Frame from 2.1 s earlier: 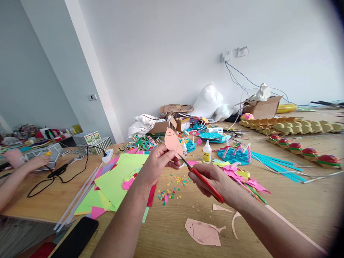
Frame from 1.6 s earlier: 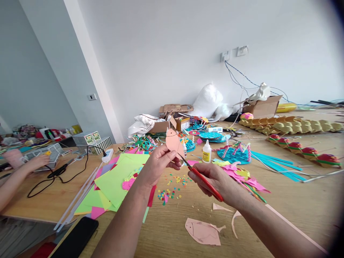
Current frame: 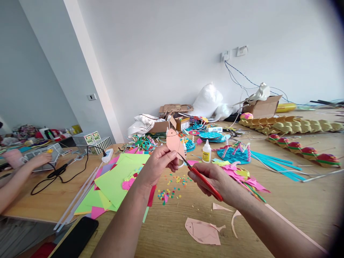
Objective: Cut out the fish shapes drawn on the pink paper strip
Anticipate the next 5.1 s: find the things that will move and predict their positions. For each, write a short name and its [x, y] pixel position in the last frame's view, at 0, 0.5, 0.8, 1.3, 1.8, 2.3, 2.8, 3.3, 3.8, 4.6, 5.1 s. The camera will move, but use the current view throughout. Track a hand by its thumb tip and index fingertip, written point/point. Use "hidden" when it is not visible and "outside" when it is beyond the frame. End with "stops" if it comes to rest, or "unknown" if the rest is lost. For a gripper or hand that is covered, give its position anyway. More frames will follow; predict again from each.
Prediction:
pink paper fish: [174, 142] [173, 143] [174, 146] [174, 147] [175, 148] [175, 148] [174, 148] [174, 149] stops
left hand: [178, 152]/[176, 160] [178, 149]/[175, 159] [182, 152]/[180, 163] [184, 153]/[181, 166] [183, 153]/[181, 166] [183, 153]/[181, 167] [183, 153]/[181, 168] [180, 151]/[178, 164] stops
right hand: [183, 174]/[201, 183] [184, 170]/[196, 183] [186, 167]/[193, 184] [186, 166]/[190, 182] stops

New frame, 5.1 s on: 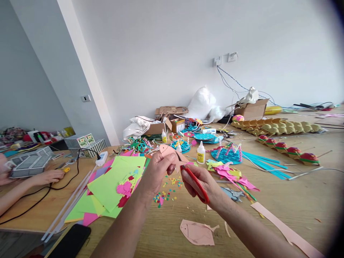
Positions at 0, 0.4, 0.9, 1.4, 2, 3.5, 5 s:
pink paper fish: [169, 153] [169, 152] [169, 153] [169, 154] [169, 156] [171, 159] [127, 188]
left hand: [176, 155]/[171, 169] [176, 155]/[171, 169] [175, 154]/[171, 165] [176, 155]/[171, 167] [175, 157]/[168, 169] [177, 160]/[169, 169] [132, 180]/[130, 178]

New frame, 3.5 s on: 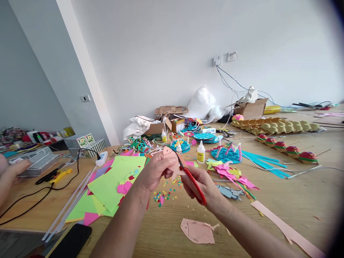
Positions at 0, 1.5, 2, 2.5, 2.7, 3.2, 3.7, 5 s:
red-handled scissors: [191, 180] hidden [242, 235] outside outside stops
pink paper fish: [171, 158] [128, 187] stops
tapered pink paper scrap: hidden [212, 206] [212, 206] [212, 206] [212, 206] [212, 206] [212, 206] [200, 183]
left hand: [177, 159]/[170, 168] [132, 180]/[130, 178] [170, 187]/[172, 187] [199, 186]/[197, 182] stops

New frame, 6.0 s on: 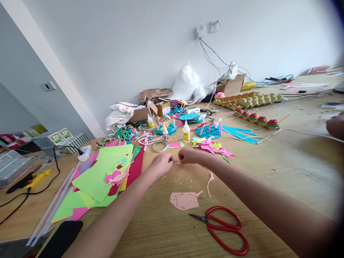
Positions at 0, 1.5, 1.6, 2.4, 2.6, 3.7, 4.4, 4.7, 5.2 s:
red-handled scissors: [220, 227] [220, 227] [220, 227] [220, 227] [220, 227] hidden [218, 187] stops
left hand: [172, 161]/[172, 163] [177, 183]/[178, 189] [177, 183]/[179, 189] [176, 185]/[178, 191] [179, 190]/[181, 197] [182, 203]/[180, 199] [176, 200]/[178, 198] [178, 201]/[179, 197] [179, 201]/[180, 197]
right hand: [180, 164]/[179, 161] [216, 178]/[217, 181] [216, 179]/[217, 182] [211, 148]/[214, 149] [210, 146]/[211, 143] unknown

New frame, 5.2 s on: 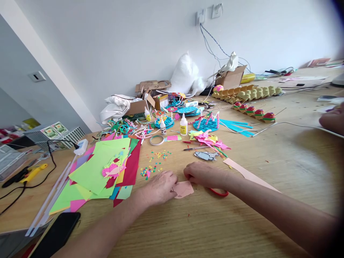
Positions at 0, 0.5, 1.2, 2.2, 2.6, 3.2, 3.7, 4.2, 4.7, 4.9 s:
red-handled scissors: [217, 191] [217, 191] [217, 191] [217, 191] [209, 180] [180, 122] [181, 124] [174, 142] [169, 150] [170, 150]
pink paper fish: [182, 189] [182, 189] [178, 189] [167, 134] [160, 130] [149, 123] [150, 124] [122, 122] [120, 124] [122, 125]
left hand: [175, 192]/[176, 189] [173, 187]/[175, 187] [177, 149]/[180, 152] [170, 137]/[172, 142] [166, 132]/[167, 134] [156, 128]/[157, 129] [169, 135]/[167, 143] [152, 126]/[152, 138] [151, 127]/[152, 131] [152, 127]/[154, 131]

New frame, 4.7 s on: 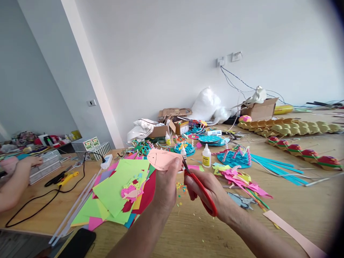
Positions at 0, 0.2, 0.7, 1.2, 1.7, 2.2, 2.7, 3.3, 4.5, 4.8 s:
red-handled scissors: [197, 186] [200, 187] [201, 185] [201, 185] [204, 185] [203, 185] [202, 186] [199, 187] [194, 192] [196, 189]
right hand: [182, 175]/[189, 191] [181, 176]/[190, 192] [181, 177]/[190, 191] [183, 175]/[189, 189] [185, 173]/[191, 189] [184, 173]/[192, 189] [185, 174]/[191, 190] [183, 176]/[193, 191] [181, 180]/[196, 193] [182, 178]/[194, 191]

